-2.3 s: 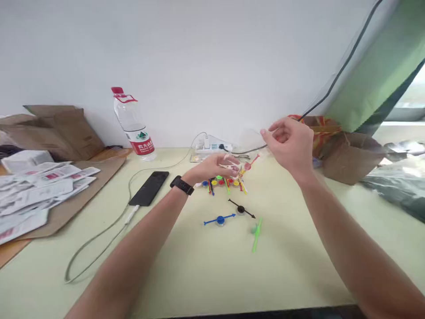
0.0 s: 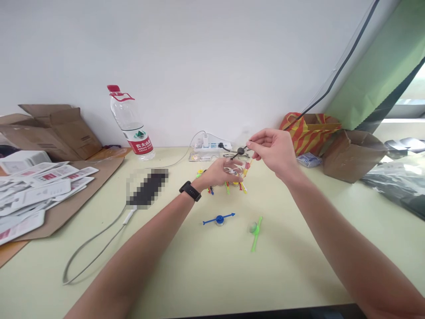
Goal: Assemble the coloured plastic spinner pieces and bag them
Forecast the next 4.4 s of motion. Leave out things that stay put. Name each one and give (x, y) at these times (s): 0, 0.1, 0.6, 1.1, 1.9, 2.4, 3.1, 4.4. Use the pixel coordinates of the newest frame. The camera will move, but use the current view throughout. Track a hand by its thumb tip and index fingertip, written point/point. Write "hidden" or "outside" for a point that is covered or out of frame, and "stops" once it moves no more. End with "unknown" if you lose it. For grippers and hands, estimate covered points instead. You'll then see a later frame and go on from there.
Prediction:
clear plastic zip bag: (239, 161) (239, 161) (241, 161) (251, 149) (235, 151) (222, 146) (232, 162) (241, 163)
black arrow spinner: (240, 152) (239, 152) (234, 166) (244, 163) hidden hidden hidden hidden
green arrow spinner: (256, 230) (256, 230) (256, 230) (256, 230) (256, 230) (256, 236) (258, 143) (246, 173)
left hand: (245, 180)/(246, 167) (246, 181)/(247, 168) (247, 176)/(248, 166) (244, 184)/(246, 165) (245, 169)/(244, 164) (239, 165)/(233, 157) (243, 186)/(242, 174) (243, 185)/(243, 175)
right hand: (246, 143)/(250, 143) (244, 145)/(248, 145) (245, 150)/(249, 153) (270, 135)/(270, 139) (261, 149)/(257, 146) (264, 242)/(254, 230) (258, 147)/(256, 147) (259, 143)/(262, 141)

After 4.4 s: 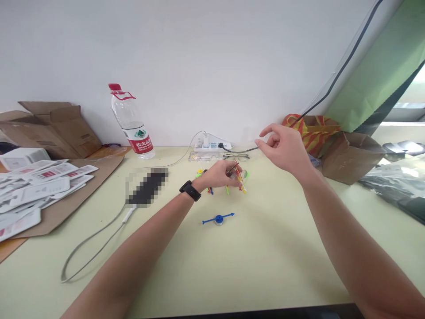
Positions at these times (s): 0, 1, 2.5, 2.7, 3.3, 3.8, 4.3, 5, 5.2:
clear plastic zip bag: (240, 163) (228, 166) (237, 157) (237, 165) (247, 145) (227, 175) (228, 198) (228, 214) (227, 214)
green arrow spinner: (245, 174) hidden (248, 167) (251, 170) (255, 162) hidden hidden (240, 217) (238, 218)
blue arrow spinner: (218, 219) (234, 172) (228, 160) (231, 164) (238, 143) (230, 169) (227, 195) (229, 210) (228, 210)
left hand: (242, 185)/(242, 176) (239, 181)/(237, 174) (245, 179)/(243, 167) (244, 172)/(245, 163) (211, 134)/(228, 141) (209, 156)/(223, 159) (234, 209)/(237, 196) (229, 201)/(230, 194) (227, 195)/(228, 195)
right hand: (258, 143)/(261, 142) (232, 160)/(233, 158) (243, 157)/(243, 148) (245, 157)/(248, 159) (253, 139)/(254, 142) (239, 172)/(241, 176) (241, 188)/(240, 189) (235, 192)/(234, 187) (233, 193)/(233, 189)

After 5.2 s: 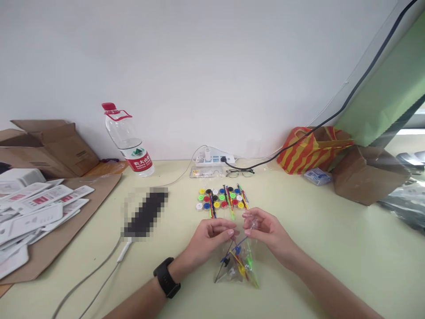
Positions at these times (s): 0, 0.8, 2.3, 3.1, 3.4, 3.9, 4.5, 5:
clear plastic zip bag: (236, 257) (237, 253) (239, 275) (239, 269) (239, 263) (235, 257) (237, 261) (237, 255)
black arrow spinner: (226, 261) (227, 259) (228, 283) (228, 276) (228, 270) (224, 261) (227, 265) (225, 260)
green arrow spinner: (250, 263) (251, 258) (254, 280) (253, 272) (251, 264) (249, 261) (251, 263) (249, 257)
blue arrow spinner: (238, 250) (237, 246) (239, 265) (238, 259) (238, 252) (237, 248) (238, 250) (237, 245)
left hand: (236, 233)/(237, 228) (229, 225)/(230, 220) (236, 236)/(235, 238) (232, 230)/(232, 230) (229, 229)/(228, 227) (227, 225)/(227, 223) (233, 233)/(232, 222) (228, 228)/(228, 225)
right hand: (243, 230)/(242, 221) (247, 220)/(244, 222) (241, 237)/(242, 242) (244, 231)/(243, 233) (246, 228)/(245, 229) (248, 226)/(242, 220) (244, 229)/(243, 230) (249, 227)/(242, 225)

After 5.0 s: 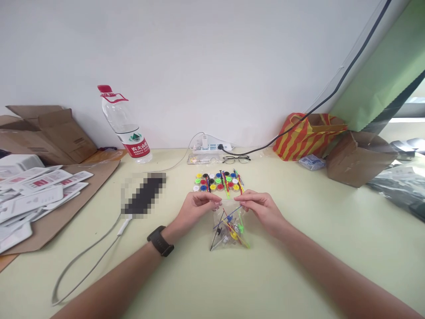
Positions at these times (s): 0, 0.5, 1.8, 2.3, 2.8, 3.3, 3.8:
clear plastic zip bag: (229, 227) (229, 227) (234, 252) (233, 246) (231, 241) (230, 239) (230, 250)
black arrow spinner: (218, 231) (219, 229) (222, 251) (220, 249) (220, 243) (218, 240) (217, 251)
green arrow spinner: (241, 229) (241, 228) (248, 253) (247, 252) (244, 241) (242, 241) (243, 250)
blue arrow spinner: (230, 219) (230, 218) (237, 239) (237, 237) (234, 231) (232, 231) (232, 240)
left hand: (222, 204)/(222, 202) (224, 204)/(222, 203) (232, 222)/(230, 227) (229, 218)/(225, 225) (228, 214)/(225, 220) (225, 213)/(221, 220) (233, 220)/(230, 224)
right hand: (241, 203)/(235, 202) (243, 202)/(236, 202) (232, 222)/(241, 228) (242, 221)/(254, 224) (235, 214)/(238, 220) (238, 216)/(246, 222) (233, 222)/(243, 227)

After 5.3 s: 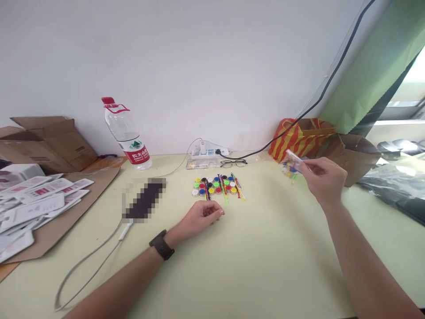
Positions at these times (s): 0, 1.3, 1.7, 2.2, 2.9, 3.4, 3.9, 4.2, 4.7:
clear plastic zip bag: (293, 167) (295, 181) stops
black round spinner base: hidden (233, 175) (230, 176) (229, 177) (229, 177) (234, 190) (240, 206) stops
blue round spinner base: (232, 183) (232, 183) (232, 183) (232, 183) (232, 183) (229, 203) (226, 224) (225, 223) (225, 219)
green round spinner base: (226, 182) hidden hidden (246, 189) (228, 239) stops
bunch of coloured plastic arrows: (238, 187) hidden hidden (248, 181) (253, 230) stops
left hand: (226, 212)/(223, 219) (226, 216)/(223, 222) (226, 216)/(223, 222) (226, 216)/(223, 223) (234, 234)/(238, 213) (238, 241)/(242, 227) (237, 235)/(242, 225) (233, 229)/(240, 222) (232, 224)/(236, 220)
right hand: (299, 166)/(298, 166) (229, 185)/(224, 177) (231, 185)/(225, 182) (248, 193)/(244, 191) (244, 189)/(236, 184) (236, 183)/(230, 183) (244, 204)/(235, 202) (247, 210)/(246, 210) (249, 211)/(250, 214)

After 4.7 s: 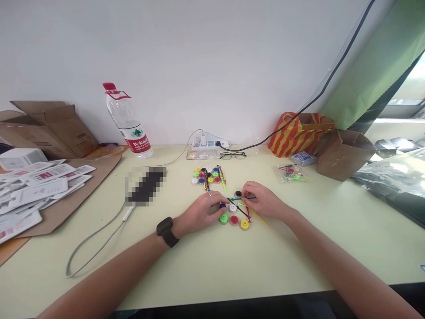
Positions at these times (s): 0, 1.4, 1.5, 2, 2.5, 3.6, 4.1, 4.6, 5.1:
blue round spinner base: (222, 206) (225, 200) (225, 200) (224, 199) (226, 201) (227, 202) (224, 195) (225, 198) (227, 201)
blue plastic arrow: (244, 198) (231, 200) (230, 199) (228, 200) (224, 202) (227, 202) (225, 195) (227, 197) (228, 203)
left hand: (228, 209)/(232, 207) (231, 206)/(233, 199) (230, 205)/(233, 200) (229, 204)/(233, 198) (231, 208)/(234, 200) (226, 202)/(230, 196) (222, 195)/(223, 191) (224, 198)/(225, 194) (226, 202)/(228, 199)
right hand: (245, 199)/(246, 202) (233, 200)/(224, 198) (234, 200)/(224, 199) (234, 204)/(227, 204) (234, 202)/(228, 202) (238, 194)/(234, 192) (244, 190)/(238, 182) (233, 201)/(236, 201) (232, 204)/(234, 204)

